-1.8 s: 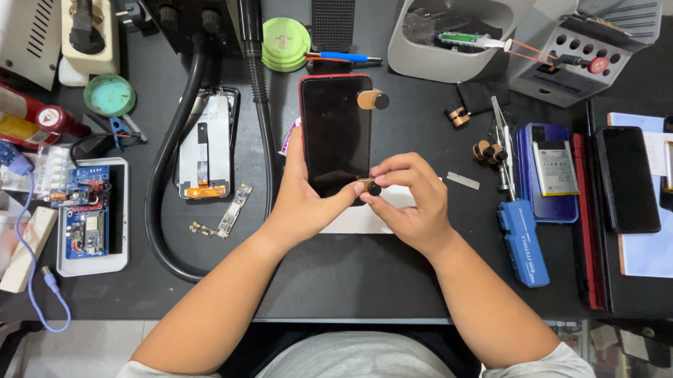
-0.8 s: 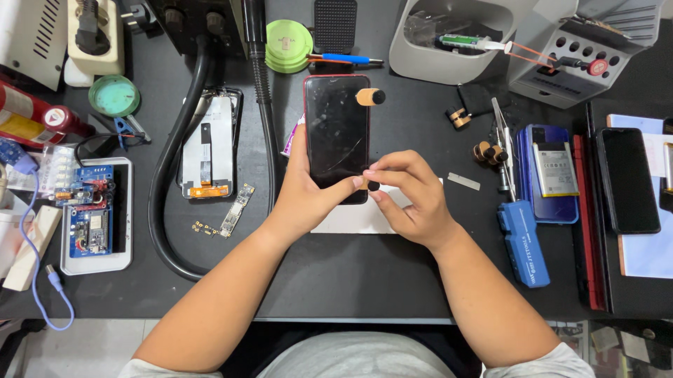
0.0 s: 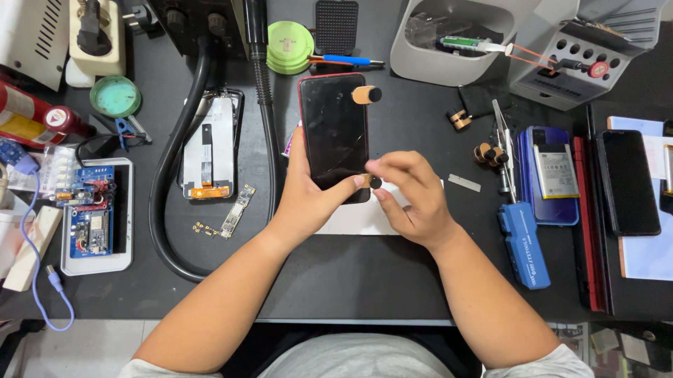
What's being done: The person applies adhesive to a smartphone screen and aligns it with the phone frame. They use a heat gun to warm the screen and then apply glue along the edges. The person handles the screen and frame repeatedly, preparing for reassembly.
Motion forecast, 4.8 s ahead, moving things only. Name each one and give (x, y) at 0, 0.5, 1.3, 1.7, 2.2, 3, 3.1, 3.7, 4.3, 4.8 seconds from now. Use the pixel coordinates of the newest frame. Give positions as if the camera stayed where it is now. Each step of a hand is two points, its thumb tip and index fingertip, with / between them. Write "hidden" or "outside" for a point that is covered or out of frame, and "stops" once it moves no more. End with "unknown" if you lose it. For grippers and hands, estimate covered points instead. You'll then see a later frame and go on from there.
red-framed smartphone: (334, 136) (333, 135) (341, 137) (337, 140) (343, 143) (337, 140) (338, 140) (342, 126) (388, 187) (339, 143)
tan screw clamp with black knob: (366, 94) (365, 94) (374, 97) (367, 96) (377, 100) (368, 98) (369, 98) (338, 76) (342, 196) (322, 194)
tan screw clamp with black knob: (371, 182) (371, 180) (375, 184) (371, 187) (373, 192) (371, 184) (371, 184) (396, 137) (411, 144) (303, 117)
left hand: (359, 178)/(327, 118) (358, 176)/(324, 115) (365, 179)/(335, 121) (360, 182)/(330, 119) (362, 189)/(337, 122) (359, 179)/(330, 123) (359, 180)/(332, 124) (331, 151)/(328, 117) (345, 164)/(364, 177) (341, 162)/(342, 131)
right hand: (374, 189)/(375, 170) (373, 186)/(374, 172) (370, 188)/(378, 175) (372, 191)/(374, 173) (374, 194)/(374, 178) (369, 191)/(371, 174) (368, 191)/(372, 173) (397, 161)/(385, 144) (436, 143)/(422, 136) (444, 133)/(458, 107)

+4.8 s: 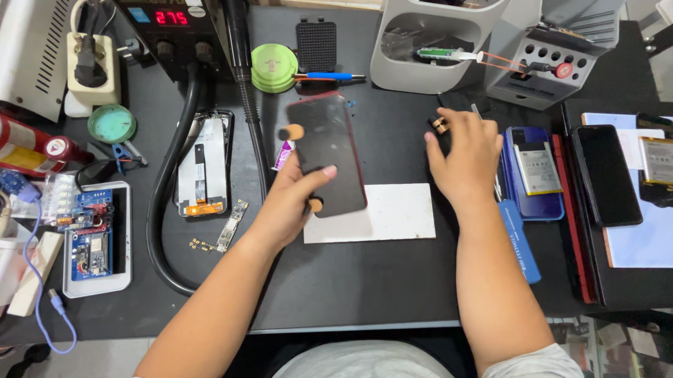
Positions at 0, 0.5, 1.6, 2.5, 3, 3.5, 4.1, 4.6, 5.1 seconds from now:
red-framed smartphone: (327, 154) (326, 145) (312, 145) (323, 147) (312, 145) (318, 149) stops
tan screw clamp with black knob: (291, 132) (286, 134) (270, 140) (283, 130) (269, 130) (279, 132) (285, 132) stops
tan screw clamp with black knob: (439, 125) (430, 138) (389, 164) (372, 174) (403, 147) (364, 176) (358, 184) (358, 179) (357, 185)
left hand: (330, 173)/(330, 143) (315, 155)/(325, 140) (322, 162)/(315, 136) (337, 174)/(313, 122) (325, 167)/(309, 123) (342, 177)/(313, 130) (343, 178)/(299, 124) (335, 175)/(308, 126) (338, 178)/(302, 128)
right hand: (429, 138)/(440, 113) (427, 143)/(429, 131) (391, 167)/(387, 157) (379, 184)/(374, 161) (419, 153)/(419, 130) (373, 186)/(370, 171) (368, 191)/(366, 171) (375, 182)/(372, 170) (374, 189)/(371, 179)

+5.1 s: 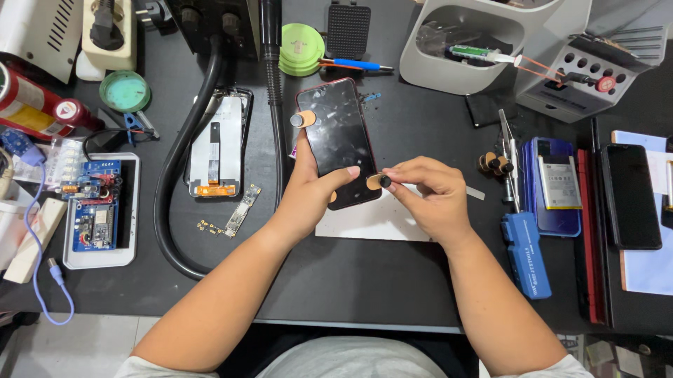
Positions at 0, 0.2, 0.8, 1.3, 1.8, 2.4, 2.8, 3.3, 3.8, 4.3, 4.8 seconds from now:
red-framed smartphone: (339, 142) (338, 141) (329, 126) (378, 176) (348, 177) (360, 174) (362, 174) (362, 175) (325, 186) (328, 192) (351, 153)
tan screw clamp with black knob: (332, 196) (333, 196) (354, 179) (425, 174) (361, 146) (359, 148) (359, 148) (359, 146) (358, 144) (364, 157) (341, 107)
tan screw clamp with black knob: (303, 119) (301, 119) (288, 139) (364, 215) hidden hidden hidden hidden (360, 225) (359, 232) (398, 146)
tan screw clamp with black knob: (379, 182) (380, 181) (385, 133) (417, 131) (355, 173) (369, 183) (373, 185) (367, 184) (289, 155) (292, 164) (313, 172)
left hand: (355, 171)/(320, 116) (354, 172)/(313, 113) (347, 157)/(336, 146) (319, 158)/(372, 164) (367, 198)/(357, 131) (350, 165)/(363, 129) (354, 167)/(363, 130) (352, 171)/(363, 131) (313, 192)/(373, 166) (317, 200)/(375, 178) (349, 200)/(343, 141)
right hand: (388, 186)/(387, 175) (390, 185)/(389, 174) (377, 177)/(369, 156) (429, 146)/(418, 134) (395, 177)/(412, 153) (376, 195)/(385, 181) (378, 193)/(385, 183) (387, 187)/(379, 206) (397, 187)/(389, 174) (363, 212)/(377, 179) (388, 176)/(382, 149)

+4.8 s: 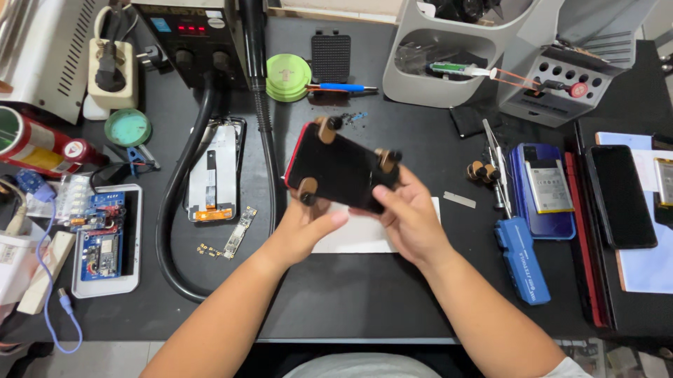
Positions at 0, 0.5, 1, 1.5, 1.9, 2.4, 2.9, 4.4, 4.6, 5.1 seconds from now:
red-framed smartphone: (342, 170) (376, 194) (338, 189) (336, 185) (337, 194) (351, 199) (353, 199) (355, 200) stops
tan screw clamp with black knob: (329, 128) (328, 214) (315, 233) (314, 230) (315, 238) (326, 242) (328, 245) (328, 251) stops
tan screw clamp with black knob: (387, 161) (383, 152) (307, 161) (304, 158) (307, 169) (326, 176) (328, 178) (330, 181) stops
tan screw clamp with black knob: (307, 191) (366, 245) (366, 231) (364, 226) (364, 239) (369, 244) (371, 244) (371, 251) stops
tan screw clamp with black knob: (475, 170) (475, 170) (475, 170) (474, 162) (439, 148) (390, 178) (385, 182) (379, 186) stops
left hand: (342, 216)/(334, 159) (313, 161)/(360, 175) (341, 180)/(344, 168) (338, 175)/(330, 153) (348, 181)/(337, 156) (361, 191)/(343, 158) (362, 195)/(344, 164) (367, 199)/(344, 166) (368, 196)/(347, 163) (369, 200)/(351, 169)
right hand: (380, 191)/(373, 165) (414, 163)/(417, 146) (447, 174)/(470, 154) (467, 168)/(473, 156) (436, 158)/(447, 138) (391, 183)/(398, 168) (389, 189)/(394, 176) (400, 189)/(392, 175) (400, 189)/(392, 174) (395, 193)/(394, 165)

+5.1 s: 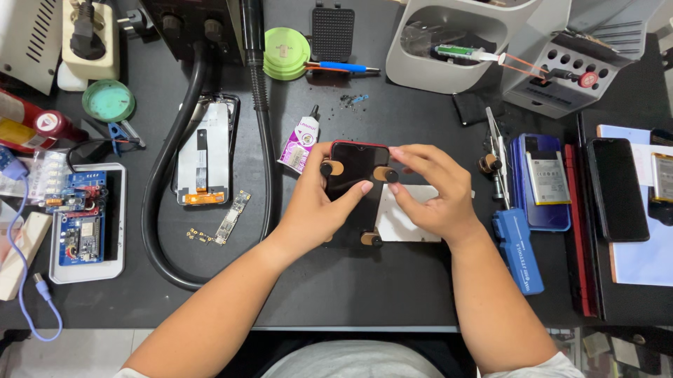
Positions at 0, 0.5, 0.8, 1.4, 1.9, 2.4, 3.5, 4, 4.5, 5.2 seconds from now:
red-framed smartphone: (355, 189) (354, 187) (351, 187) (354, 188) (354, 186) (353, 186) (355, 189) (342, 176) (362, 137) (365, 205)
tan screw clamp with black knob: (328, 239) (327, 237) (326, 235) (329, 238) hidden hidden hidden (329, 226) (393, 176) (401, 174)
tan screw clamp with black knob: (331, 168) (330, 166) (328, 165) (332, 166) (330, 166) (329, 167) (330, 168) (311, 156) (327, 155) (383, 246)
tan screw clamp with black knob: (370, 239) (371, 237) (369, 235) (371, 238) (372, 236) (373, 235) (374, 237) (376, 215) (412, 127) (349, 163)
tan screw clamp with black knob: (385, 174) (384, 172) (381, 168) (383, 171) (383, 170) (383, 169) (384, 171) (362, 144) (350, 97) (335, 235)
left hand: (367, 187)/(349, 154) (365, 184)/(347, 151) (365, 179)/(344, 146) (366, 184)/(344, 153) (364, 185)/(346, 151) (367, 182)/(347, 149) (367, 184)/(347, 150) (348, 164)/(323, 131) (290, 147)/(314, 124) (370, 202)/(377, 183)
right hand: (394, 181)/(395, 152) (384, 181)/(391, 164) (387, 178)/(391, 164) (383, 179)/(396, 165) (386, 180)/(391, 162) (385, 177)/(392, 160) (384, 179)/(394, 164) (388, 180)/(396, 145) (409, 151)/(403, 129) (436, 147)/(427, 132)

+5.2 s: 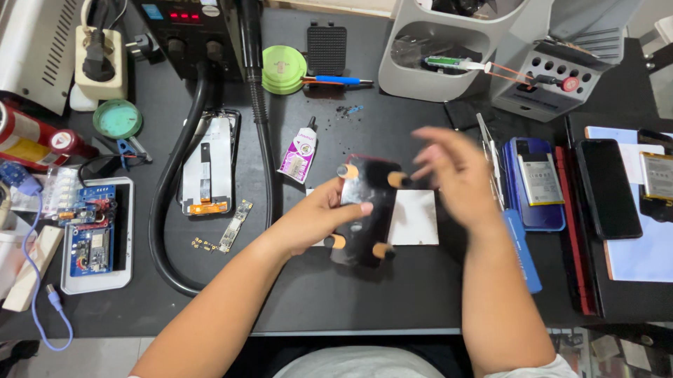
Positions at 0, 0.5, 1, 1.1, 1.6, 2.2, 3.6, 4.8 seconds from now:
red-framed smartphone: (364, 211) (345, 189) (353, 209) (355, 219) (358, 227) stops
tan screw clamp with black knob: (397, 180) (366, 146) (388, 179) (395, 196) (401, 215) stops
tan screw clamp with black knob: (383, 251) (370, 224) (366, 251) (363, 263) (360, 272) stops
tan screw clamp with black knob: (347, 171) (313, 153) (336, 166) (347, 175) (358, 189) stops
tan screw clamp with black knob: (335, 242) (322, 225) (321, 238) (321, 243) (324, 253) stops
tan screw clamp with black knob: (482, 163) (481, 161) (461, 137) (428, 146) (394, 184) (389, 190) (386, 190) (384, 187)
left hand: (369, 208)/(375, 190) (349, 173)/(339, 147) (363, 198)/(353, 154) (369, 210)/(363, 165) (372, 226)/(369, 185) (375, 225)/(371, 187) (375, 229)/(375, 204) (373, 226)/(374, 201)
right hand: (431, 152)/(421, 139) (476, 170)/(480, 154) (452, 145)/(463, 125) (430, 157)/(434, 141) (405, 190)/(393, 165) (402, 193)/(388, 181) (398, 193)/(383, 181) (396, 193)/(382, 177)

